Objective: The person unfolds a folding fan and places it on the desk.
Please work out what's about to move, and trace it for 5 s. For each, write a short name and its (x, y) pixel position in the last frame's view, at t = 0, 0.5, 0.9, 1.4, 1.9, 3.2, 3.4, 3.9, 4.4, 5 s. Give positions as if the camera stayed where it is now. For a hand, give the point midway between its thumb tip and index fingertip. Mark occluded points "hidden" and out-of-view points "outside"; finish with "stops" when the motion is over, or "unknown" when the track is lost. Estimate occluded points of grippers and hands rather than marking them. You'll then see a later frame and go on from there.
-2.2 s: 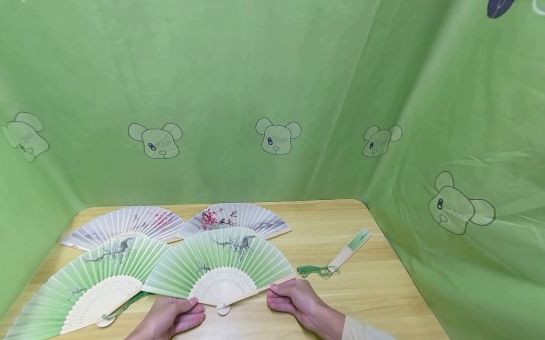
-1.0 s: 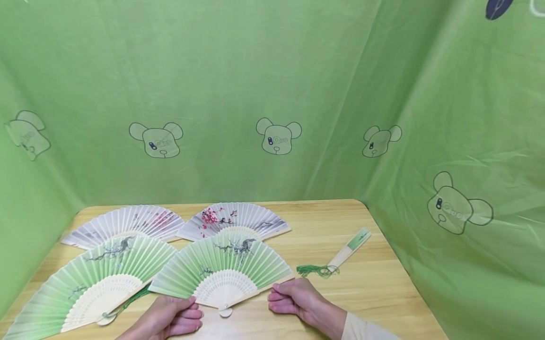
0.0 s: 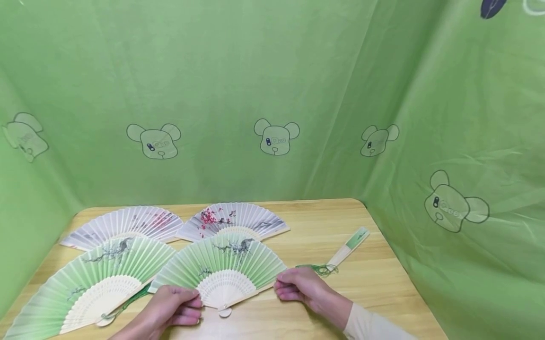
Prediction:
left hand: (216, 295) (225, 270) (247, 258) (282, 242) (316, 242) (346, 250) (347, 255) (346, 258) stops
right hand: (288, 278) (302, 257) (318, 246) (343, 239) (361, 237) (375, 232) (376, 232) (375, 231) (366, 231) (355, 229)

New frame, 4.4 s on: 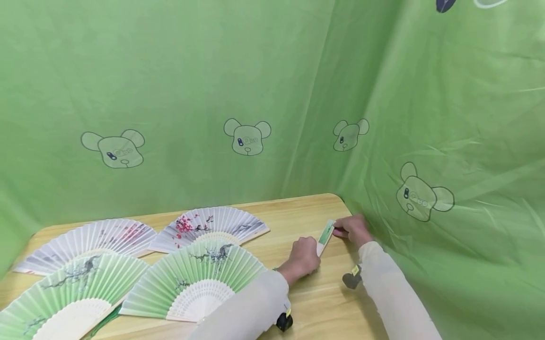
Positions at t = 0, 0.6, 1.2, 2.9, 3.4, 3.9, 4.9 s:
green folding fan with tassel: (323, 242) (318, 241) (311, 236) (255, 224) (241, 230) (230, 232) (225, 231)
left hand: (326, 256) (325, 257) (323, 249) (265, 230) (253, 239) (245, 243) (240, 246)
right hand: (346, 225) (334, 224) (327, 217) (274, 219) (261, 227) (253, 231) (251, 233)

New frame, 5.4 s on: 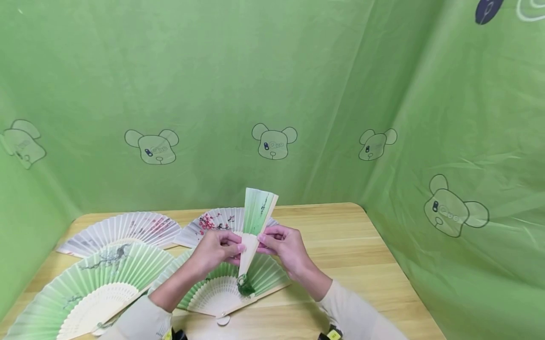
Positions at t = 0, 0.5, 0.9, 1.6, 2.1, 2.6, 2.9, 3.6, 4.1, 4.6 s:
green folding fan with tassel: (253, 228) (252, 221) (249, 217) (247, 211) (245, 209) (242, 206) (239, 206) (237, 204) (235, 203) (232, 202)
left hand: (258, 245) (253, 242) (249, 238) (245, 235) (241, 235) (238, 234) (236, 234) (232, 236) (228, 236) (225, 235)
right hand: (273, 235) (277, 232) (278, 231) (281, 228) (283, 228) (284, 227) (284, 228) (285, 232) stops

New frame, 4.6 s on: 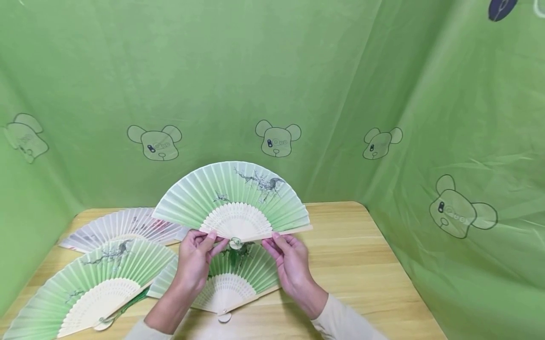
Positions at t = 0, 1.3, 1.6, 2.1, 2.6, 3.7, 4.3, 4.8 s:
green folding fan with tassel: (235, 199) (241, 195) (243, 195) (251, 199) (262, 199) (303, 207) (316, 211) (323, 219)
left hand: (227, 233) (234, 228) (237, 229) (242, 228) (251, 226) (290, 227) (303, 231) (312, 238)
right hand: (288, 233) (294, 231) (296, 230) (302, 232) (313, 233) (350, 239) (361, 241) (369, 246)

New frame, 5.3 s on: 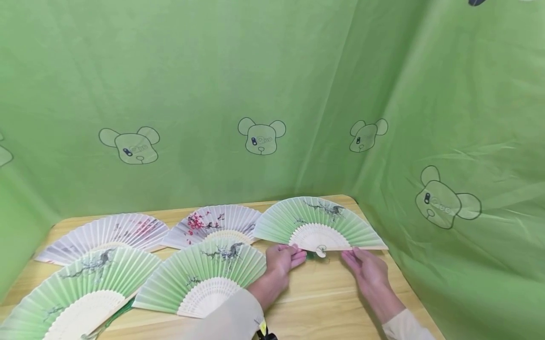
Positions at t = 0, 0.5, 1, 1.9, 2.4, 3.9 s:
green folding fan with tassel: (319, 225) (324, 232) (328, 235) stops
left hand: (310, 245) (317, 250) (321, 253) (318, 253) (318, 254) (319, 259)
right hand: (366, 246) (370, 250) (374, 253) stops

